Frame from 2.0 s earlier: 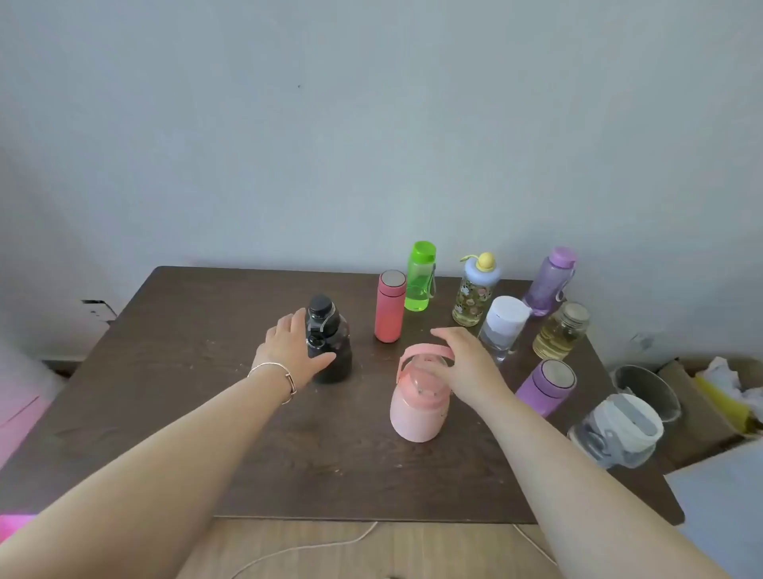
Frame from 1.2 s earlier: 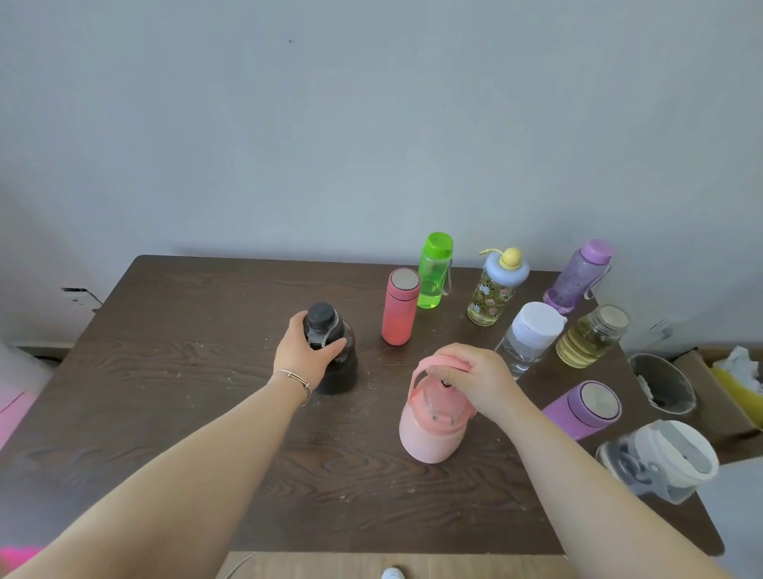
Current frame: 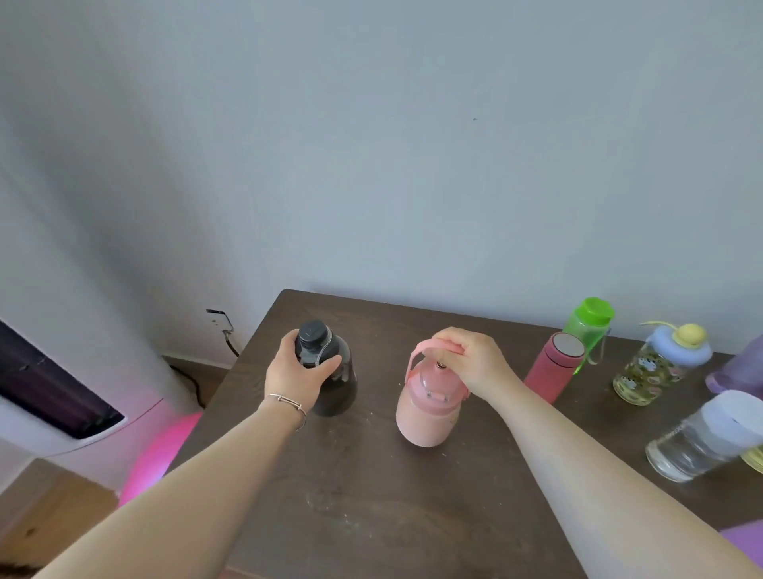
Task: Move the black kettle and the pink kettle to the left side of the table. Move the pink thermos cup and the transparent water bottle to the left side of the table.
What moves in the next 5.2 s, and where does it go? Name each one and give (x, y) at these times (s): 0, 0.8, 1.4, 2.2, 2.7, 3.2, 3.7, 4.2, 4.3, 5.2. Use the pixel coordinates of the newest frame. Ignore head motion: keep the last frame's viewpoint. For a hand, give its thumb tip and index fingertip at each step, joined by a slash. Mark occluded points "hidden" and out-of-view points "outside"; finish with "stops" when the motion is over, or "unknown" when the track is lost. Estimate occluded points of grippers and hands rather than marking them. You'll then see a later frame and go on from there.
black kettle: (325, 372) (280, 300) (302, 283) stops
pink kettle with handle: (430, 402) (352, 323) (354, 289) (357, 291) (356, 295) stops
left hand: (336, 357)/(306, 332) (283, 287)/(267, 268) (304, 269)/(291, 253) (307, 269)/(294, 253) (306, 269)/(294, 253) (299, 278)/(284, 240) (306, 312)/(296, 271) (376, 395)/(363, 341) (400, 409)/(387, 352) (569, 400)/(561, 341)
right hand: (429, 351)/(428, 354) (358, 280)/(354, 281) (357, 252)/(357, 256) (352, 246)/(357, 253) (348, 248)/(354, 255) (355, 268)/(364, 243) (376, 305)/(392, 280) (467, 404)/(481, 368) (497, 422)/(514, 386) (676, 448)/(726, 425)

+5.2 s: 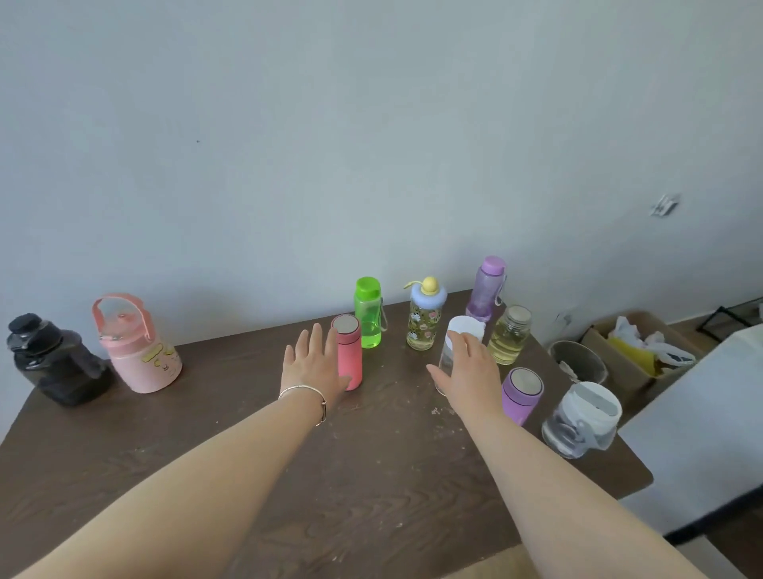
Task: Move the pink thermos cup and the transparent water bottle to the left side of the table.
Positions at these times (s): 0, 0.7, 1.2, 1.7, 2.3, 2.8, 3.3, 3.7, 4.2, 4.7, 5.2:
pink thermos cup: (348, 353) (350, 350) (348, 352) (316, 374) (180, 445) (41, 472) outside outside (33, 420) (43, 418) (41, 417)
transparent bottle with white lid: (459, 343) (460, 357) (456, 361) (419, 369) (316, 391) (198, 406) (129, 413) (127, 411) (130, 393) (130, 395) (122, 396)
left hand: (349, 371)/(330, 324) (360, 339)/(342, 313) (358, 346)/(345, 324) (327, 364)/(308, 341) (184, 432)/(154, 409) (20, 461)/outside outside outside (4, 407)/outside (15, 405)/outside outside
right hand: (430, 373)/(453, 343) (444, 339)/(489, 324) (443, 342)/(483, 327) (405, 358)/(441, 327) (290, 388)/(331, 337) (146, 404)/(201, 349) (58, 407)/(127, 356) (64, 405)/(124, 359) (76, 389)/(125, 347) (75, 395)/(124, 348) (78, 409)/(115, 350)

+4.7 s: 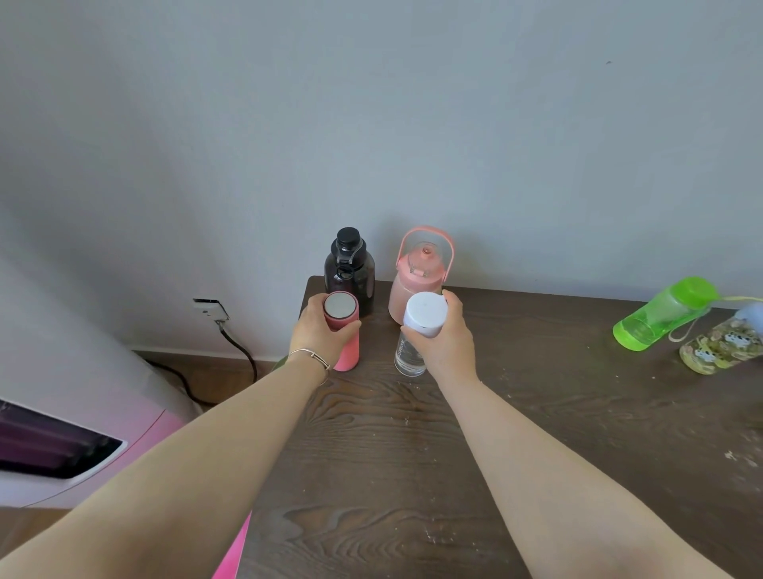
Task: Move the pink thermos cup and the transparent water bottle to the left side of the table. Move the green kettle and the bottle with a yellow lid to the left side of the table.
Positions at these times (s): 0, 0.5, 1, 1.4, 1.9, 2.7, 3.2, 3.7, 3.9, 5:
green plastic bottle: (664, 314) (664, 314) (664, 314) (664, 314) (664, 314) (664, 314) (666, 313) (668, 332) (676, 350) (423, 424)
patterned bottle with yellow and blue lid: (725, 341) (725, 341) (725, 341) (725, 341) (725, 341) (725, 341) (739, 337) (759, 367) outside (538, 427)
left hand: (358, 323)/(333, 300) (348, 337)/(320, 289) (388, 368)/(364, 315) (499, 406)/(481, 346) (719, 446)/(703, 380) (699, 327)/(673, 281) (694, 319)/(664, 291) (704, 340)/(668, 309) (718, 359)/(678, 321) (456, 439)/(410, 397)
right hand: (404, 329)/(443, 292) (413, 346)/(447, 295) (465, 374)/(484, 332) (589, 408)/(611, 363) outside outside (740, 327)/outside (761, 355)/outside outside (528, 430)/(570, 377)

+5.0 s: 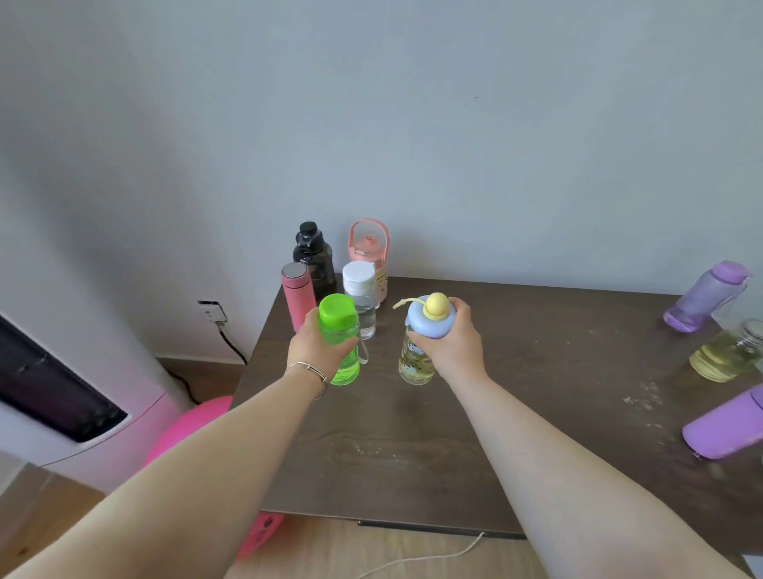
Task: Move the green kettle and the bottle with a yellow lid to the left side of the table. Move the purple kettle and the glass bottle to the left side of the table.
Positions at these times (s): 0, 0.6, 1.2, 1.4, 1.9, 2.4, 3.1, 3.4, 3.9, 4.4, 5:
green plastic bottle: (341, 339) (286, 331) (290, 336) stops
patterned bottle with yellow and blue lid: (424, 339) (353, 334) (349, 338) (350, 339) (353, 331) stops
translucent purple bottle: (706, 297) (706, 297) (706, 297) (706, 297) (706, 297) (706, 297) (706, 297) (706, 297) (706, 297) (696, 299) (686, 300)
glass bottle with metal lid: (728, 352) (728, 352) (728, 352) (728, 352) (728, 352) (728, 352) (728, 352) (728, 352) (728, 352) (717, 358) (713, 359)
left hand: (357, 338)/(328, 314) (296, 331)/(273, 310) (299, 339)/(277, 317) (299, 338)/(277, 314) (313, 335)/(302, 292) (443, 330)/(435, 283) (621, 312)/(610, 268) (650, 301)/(642, 259) (684, 297)/(673, 262) (740, 288)/(711, 260) (737, 293)/(707, 268)
right hand: (410, 334)/(445, 301) (339, 331)/(371, 303) (335, 342)/(370, 310) (336, 343)/(376, 307) (383, 351)/(401, 317) (521, 340)/(548, 310) (726, 343)/outside outside outside (754, 352)/(750, 319) (744, 356)/(741, 322)

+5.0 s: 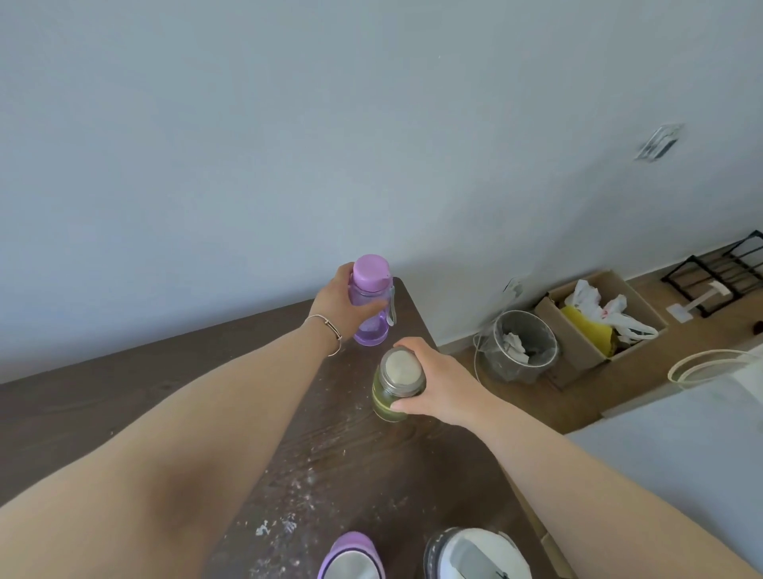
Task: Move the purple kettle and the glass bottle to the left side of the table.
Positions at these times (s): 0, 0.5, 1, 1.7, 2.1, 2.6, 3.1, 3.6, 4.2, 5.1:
translucent purple bottle: (371, 300) (348, 305) (264, 340) outside outside outside outside outside outside outside
glass bottle with metal lid: (397, 384) (396, 384) (353, 372) (2, 569) outside outside outside outside outside outside
left hand: (387, 302)/(359, 266) (363, 309)/(334, 273) (262, 353)/(231, 310) outside outside outside unknown
right hand: (393, 407)/(394, 348) (391, 407)/(392, 349) (329, 411)/(345, 339) outside outside outside outside outside outside outside

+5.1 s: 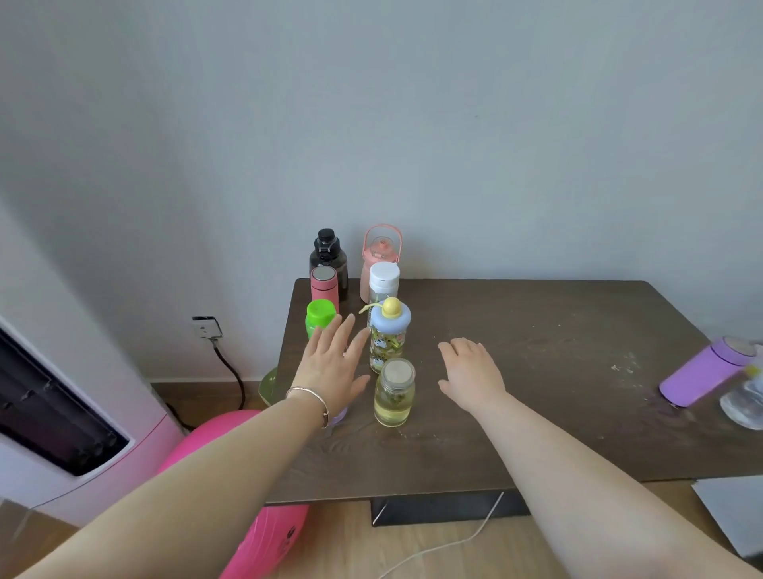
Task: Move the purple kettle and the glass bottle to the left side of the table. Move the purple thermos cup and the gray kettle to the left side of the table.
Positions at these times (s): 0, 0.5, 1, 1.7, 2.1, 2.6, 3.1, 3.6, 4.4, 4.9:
purple thermos cup: (706, 372) (706, 372) (706, 372) (706, 372) (693, 376) (687, 371) (634, 392) (528, 403) (333, 425) (321, 431)
clear kettle with gray and white lid: (745, 402) (745, 402) (745, 402) (745, 402) (762, 397) outside (731, 416) (614, 407) (411, 424) (396, 433)
left hand: (365, 381)/(360, 332) (505, 383)/(500, 334) (674, 409)/(667, 360) (718, 382)/(696, 338) (728, 377)/(715, 354) (725, 375)/(714, 351) (682, 405)/(658, 372) (570, 418)/(543, 386) (351, 439)/(328, 411) (334, 442)/(311, 416)
right hand: (439, 377)/(443, 341) (577, 382)/(587, 350) (761, 426)/outside outside outside outside (744, 411)/outside (630, 411)/(650, 369) (404, 432)/(428, 380) (382, 443)/(407, 391)

